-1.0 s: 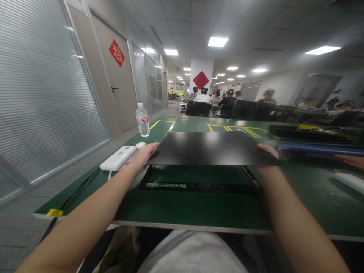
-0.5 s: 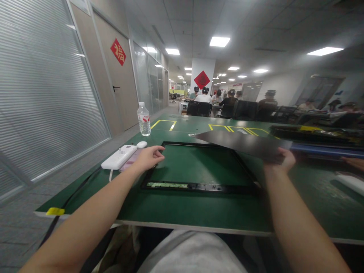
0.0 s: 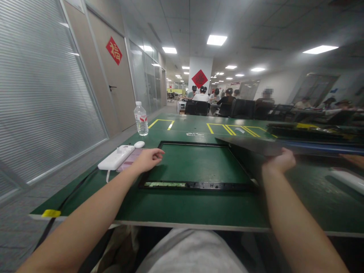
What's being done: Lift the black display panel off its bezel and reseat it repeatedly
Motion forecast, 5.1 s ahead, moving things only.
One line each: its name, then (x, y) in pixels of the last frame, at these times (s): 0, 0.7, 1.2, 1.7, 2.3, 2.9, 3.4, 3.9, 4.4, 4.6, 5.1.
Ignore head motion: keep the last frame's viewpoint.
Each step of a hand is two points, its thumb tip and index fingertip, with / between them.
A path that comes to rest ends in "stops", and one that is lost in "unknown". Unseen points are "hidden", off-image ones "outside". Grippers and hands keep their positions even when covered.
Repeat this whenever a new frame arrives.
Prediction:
black display panel: (259, 146) (261, 148) (259, 149) (259, 149) (259, 148) (252, 141) (229, 134) (206, 143) (192, 146) stops
left hand: (162, 159)/(164, 155) (165, 161)/(166, 159) (159, 162)/(167, 158) (162, 161)/(167, 158) (161, 164)/(168, 159) (163, 158)/(166, 154) (153, 141)/(156, 142) (152, 140)/(157, 140) (149, 142)/(148, 134) (149, 142)/(148, 132) (150, 142)/(151, 133)
right hand: (282, 151)/(285, 149) (271, 154)/(273, 150) (265, 157)/(270, 154) (266, 155)/(268, 152) (263, 156)/(265, 155) (267, 147)/(269, 144) (266, 143)/(266, 139) (255, 142)/(250, 140) unknown

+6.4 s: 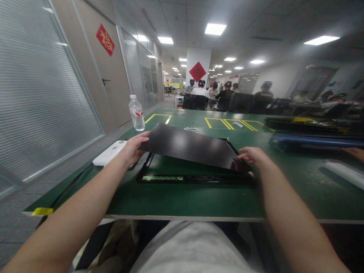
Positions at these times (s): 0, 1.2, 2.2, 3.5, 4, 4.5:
black display panel: (192, 145) (193, 146) (194, 151) stops
left hand: (150, 140)/(152, 133) (153, 140)/(156, 134) (157, 144)/(157, 142) (161, 148)/(158, 145) (160, 147)/(158, 144) (158, 147)/(156, 144)

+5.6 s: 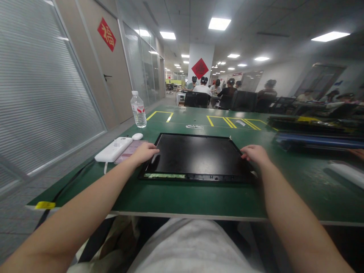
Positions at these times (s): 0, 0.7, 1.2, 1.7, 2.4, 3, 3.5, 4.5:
left hand: (160, 151)/(158, 153) (159, 151)/(159, 153) (160, 151)/(159, 152) (162, 165)/(166, 150) (158, 172)/(171, 155) (160, 171)/(171, 154) (156, 153)/(159, 150) (152, 153)/(159, 150)
right hand: (242, 151)/(241, 152) (242, 151)/(240, 152) (241, 151)/(240, 152) (241, 151)/(239, 151) (238, 156)/(231, 151) (237, 155)/(232, 153) (242, 154)/(238, 152) (245, 159)/(238, 155)

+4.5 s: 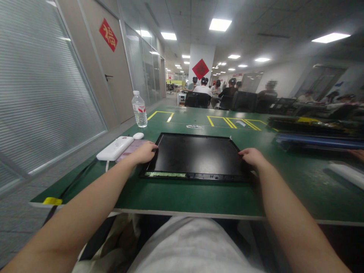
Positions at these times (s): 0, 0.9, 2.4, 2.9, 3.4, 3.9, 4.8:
left hand: (152, 153)/(159, 149) (152, 153)/(161, 150) (161, 151)/(162, 147) (165, 151)/(163, 148) (164, 147)/(161, 144) (160, 150)/(163, 147) (157, 144)/(158, 134)

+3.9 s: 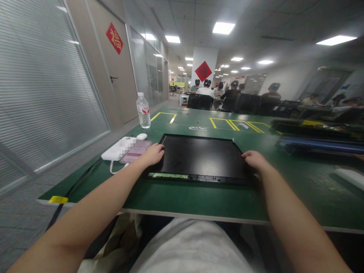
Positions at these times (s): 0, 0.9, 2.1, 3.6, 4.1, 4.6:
black display panel: (200, 155) (198, 151) (198, 150) (198, 145) (204, 142) (234, 135)
left hand: (163, 151)/(165, 148) (160, 145)/(161, 135) (165, 147)/(163, 137) (165, 143)/(162, 128) (161, 136)/(161, 129) (169, 151)/(167, 142)
right hand: (247, 162)/(240, 157) (245, 161)/(239, 158) (243, 160)/(239, 159) (240, 151)/(240, 152) unknown

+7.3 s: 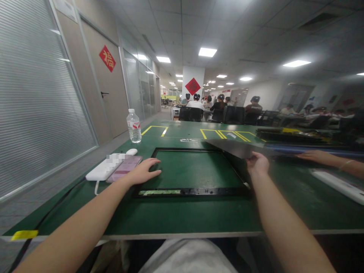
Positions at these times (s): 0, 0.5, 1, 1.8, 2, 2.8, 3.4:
black display panel: (236, 148) (206, 150) (192, 152) (184, 154) stops
left hand: (162, 171)/(162, 163) (155, 154)/(154, 151) (145, 151)/(145, 142) (143, 152)/(141, 138) (143, 152)/(141, 137) (145, 154)/(143, 139) (145, 157)/(150, 145)
right hand: (252, 153)/(255, 153) (247, 149)/(247, 149) unknown

